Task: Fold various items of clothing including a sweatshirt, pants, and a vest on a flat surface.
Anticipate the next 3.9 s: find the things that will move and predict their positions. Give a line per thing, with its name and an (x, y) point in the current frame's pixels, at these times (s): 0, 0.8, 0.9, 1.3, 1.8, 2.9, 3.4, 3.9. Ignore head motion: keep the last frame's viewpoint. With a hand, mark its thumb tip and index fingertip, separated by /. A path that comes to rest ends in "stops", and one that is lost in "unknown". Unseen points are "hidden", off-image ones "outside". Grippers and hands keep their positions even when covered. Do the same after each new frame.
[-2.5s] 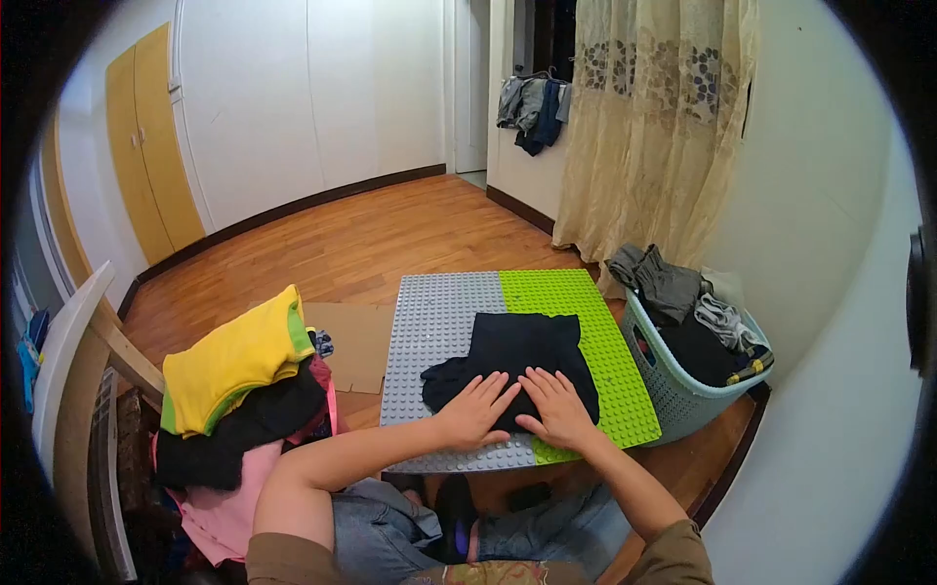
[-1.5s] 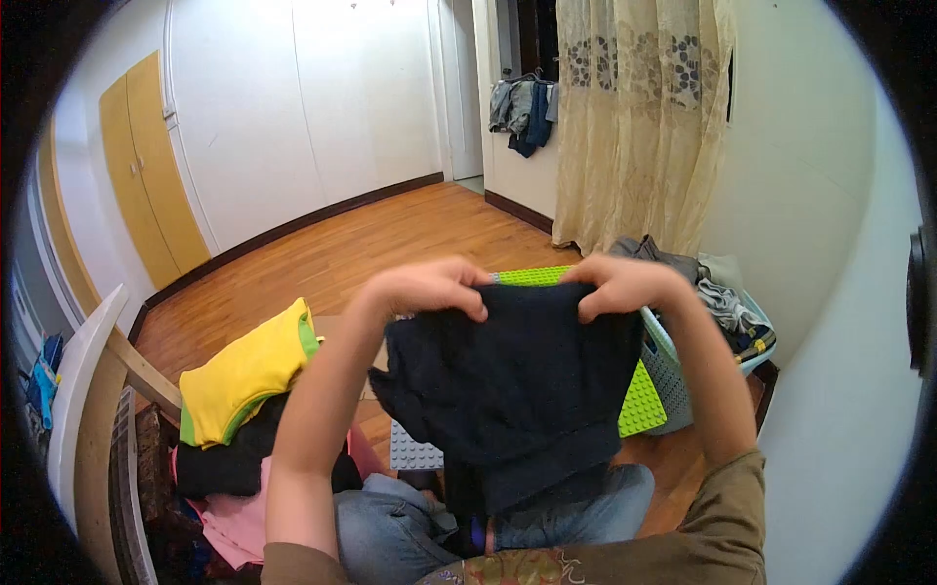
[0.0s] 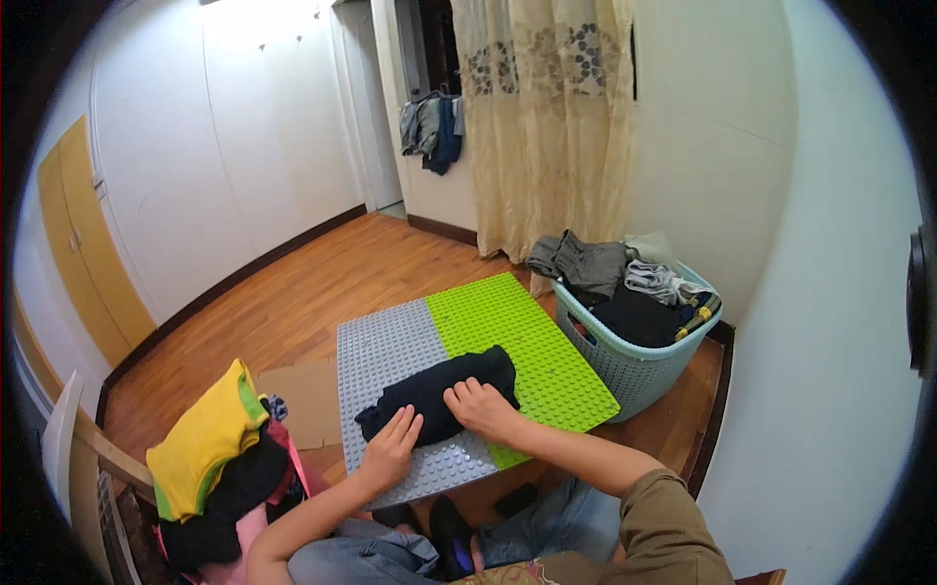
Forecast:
dark navy sweatshirt: (436, 395) (614, 303) (607, 310) stops
yellow and green hooded jacket: (202, 436) (202, 436) (202, 436) (202, 436) (201, 441) (333, 352) (471, 388) (468, 412)
left hand: (405, 445)/(417, 418) (409, 452)/(423, 424) (401, 454)/(413, 426) (387, 431)/(395, 408) (219, 467)/(204, 446) (217, 203)/(207, 189) (363, 244)/(349, 234) (423, 437)/(405, 411)
right hand: (461, 408)/(458, 396) (632, 334)/(631, 319) (620, 331)/(623, 318) (637, 353)/(642, 331) (643, 357)/(644, 329) (553, 218)/(543, 203) (563, 277)/(566, 260) (508, 398)/(506, 380)

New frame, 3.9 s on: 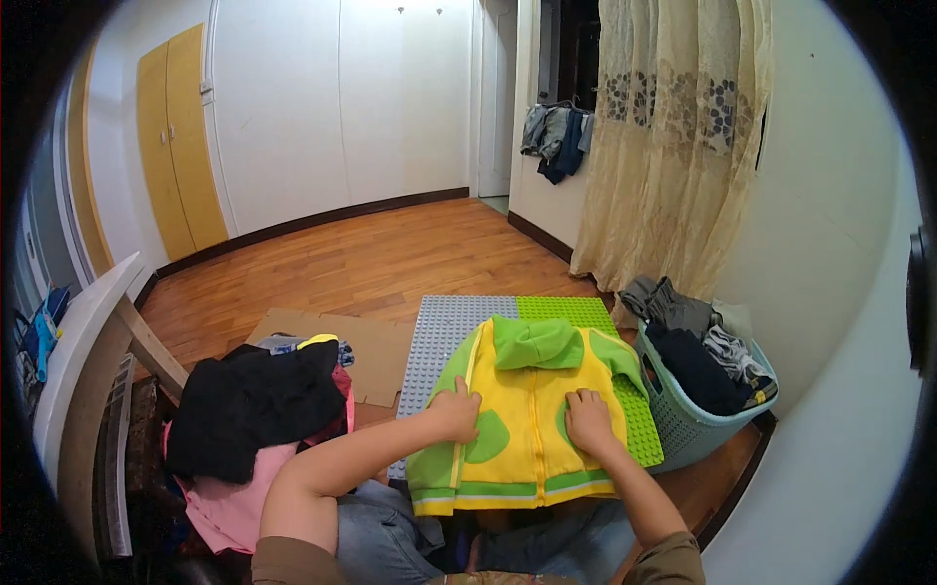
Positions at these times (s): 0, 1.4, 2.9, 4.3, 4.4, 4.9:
left hand: (476, 426)/(467, 396) (510, 285)/(505, 297) (465, 370)/(472, 358) (529, 397)/(537, 371) (529, 396)/(538, 369) (535, 397)/(537, 362)
right hand: (566, 417)/(570, 399) (519, 403)/(526, 389) (595, 372)/(599, 368) (563, 352)/(577, 322) (540, 377)/(546, 354) (571, 376)/(591, 376)

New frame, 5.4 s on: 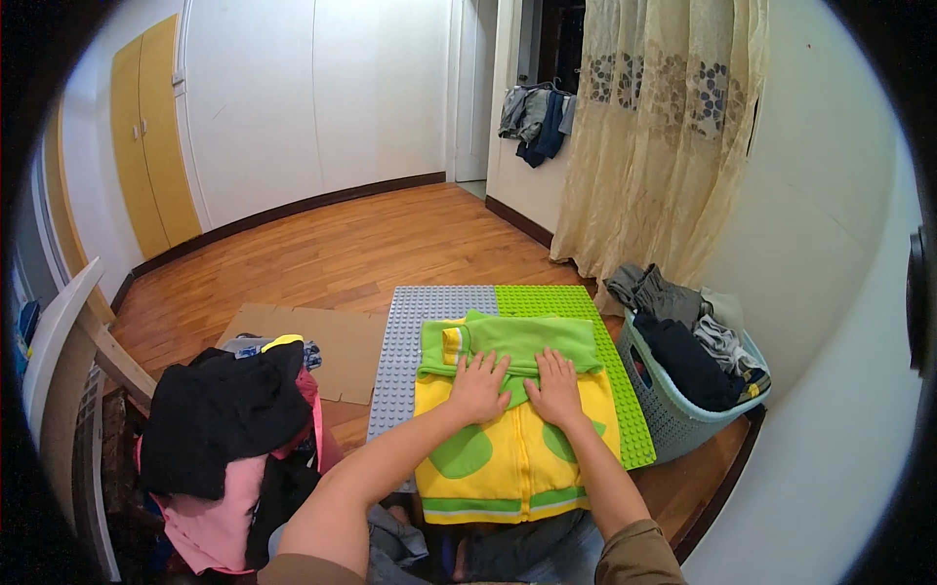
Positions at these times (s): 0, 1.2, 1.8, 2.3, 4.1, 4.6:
yellow and green hooded jacket: (515, 417) (534, 422) (510, 412) (495, 400) (506, 394) (522, 388)
left hand: (507, 393)/(505, 355) (429, 479)/(458, 467) (394, 381)/(404, 368) (438, 370)/(419, 364) (519, 518)/(527, 493) (513, 477)/(514, 454)

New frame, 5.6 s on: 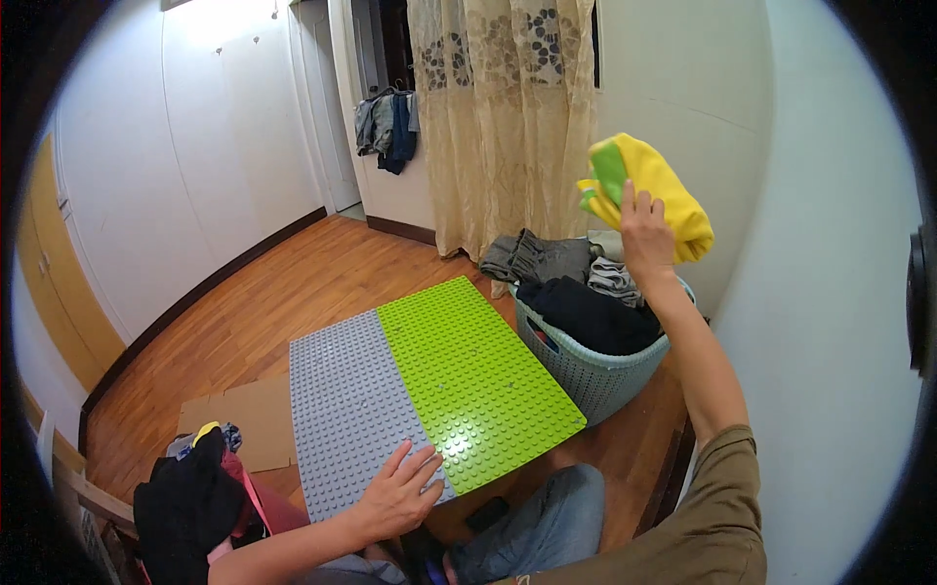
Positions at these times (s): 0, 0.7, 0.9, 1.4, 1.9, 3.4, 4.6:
yellow and green hooded jacket: (651, 193) (640, 299) stops
black sports shorts: (198, 494) (198, 494) (198, 494) (198, 502) (166, 471) (364, 465) (329, 487)
left hand: (429, 499)/(434, 486) (423, 485)/(420, 472) (374, 451)/(368, 437) (197, 489)/(187, 477) (173, 433)/(159, 419) (257, 391)/(268, 364) (167, 334)/(178, 341)
right hand: (634, 224)/(630, 191) (651, 319)/(648, 297) (655, 318)/(654, 298) (657, 339)/(660, 323) (453, 397)/(442, 352) (484, 350)/(477, 334) (509, 205)/(503, 201)

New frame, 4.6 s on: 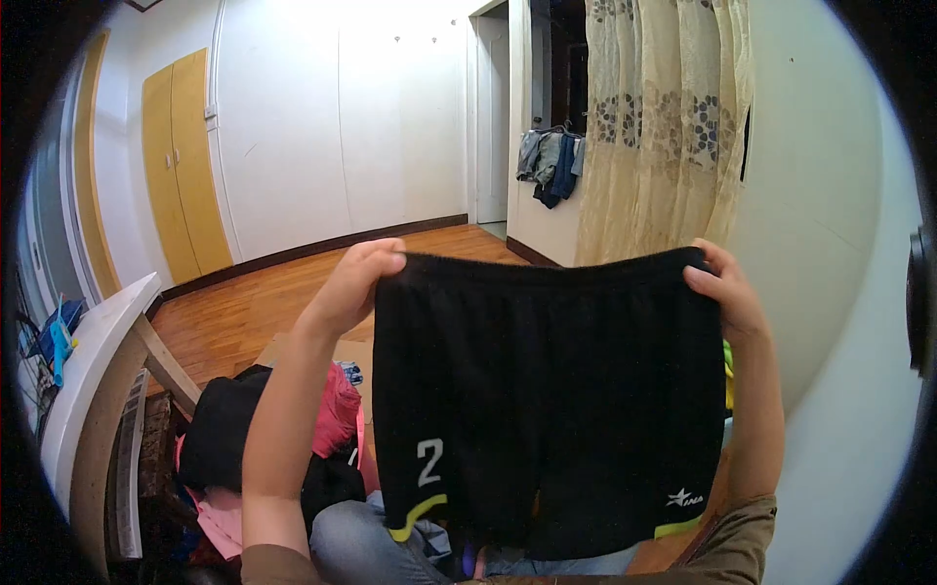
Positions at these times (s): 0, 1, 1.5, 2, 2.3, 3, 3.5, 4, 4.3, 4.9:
black sports shorts: (545, 402) (529, 421) (543, 297) (537, 435) (535, 424) (548, 418) (631, 356) (704, 329) stops
left hand: (402, 259)/(409, 269) (533, 321)/(521, 287) (486, 293)/(511, 271) (480, 475)/(493, 475) (497, 411)/(496, 387) (518, 445)/(516, 433) (506, 437)/(507, 426) (509, 486)/(510, 478) (511, 500)/(507, 490) (319, 387)/(315, 376)
right hand: (691, 266)/(684, 263) (594, 354)/(585, 319) (614, 312)/(614, 295) (581, 493)/(571, 473) (568, 421)/(577, 384) (552, 448)/(551, 420) (662, 332)/(652, 311) (690, 341)/(701, 328) (683, 348)/(689, 339) (684, 384)/(696, 364)

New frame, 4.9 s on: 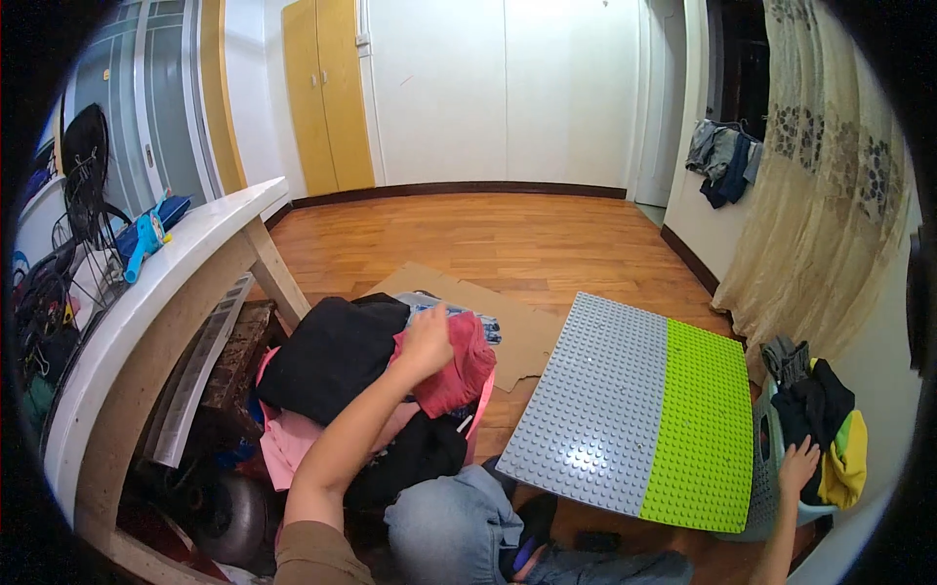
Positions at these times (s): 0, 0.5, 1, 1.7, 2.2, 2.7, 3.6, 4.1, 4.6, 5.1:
dark pink pants: (454, 363) (491, 315) (656, 364) (663, 426) (666, 457) (729, 401) (671, 425) (600, 413) (600, 412) (591, 405)
left hand: (449, 335)/(448, 323) (507, 270)/(503, 259) (649, 193)/(644, 189) (655, 488)/(665, 443) (644, 420)/(658, 416) (653, 294)/(642, 264) (698, 378)/(696, 379) (701, 315)/(714, 317) (690, 271)/(700, 266) (668, 264)/(671, 257)
right hand: (791, 452)/(809, 436) (644, 431)/(667, 387) (654, 449)/(640, 407) (690, 455)/(676, 443) (705, 450)/(707, 433) (814, 374)/(810, 354) (720, 345)/(715, 339) (537, 527)/(532, 514) (666, 345)/(672, 356) (501, 538)/(516, 515)

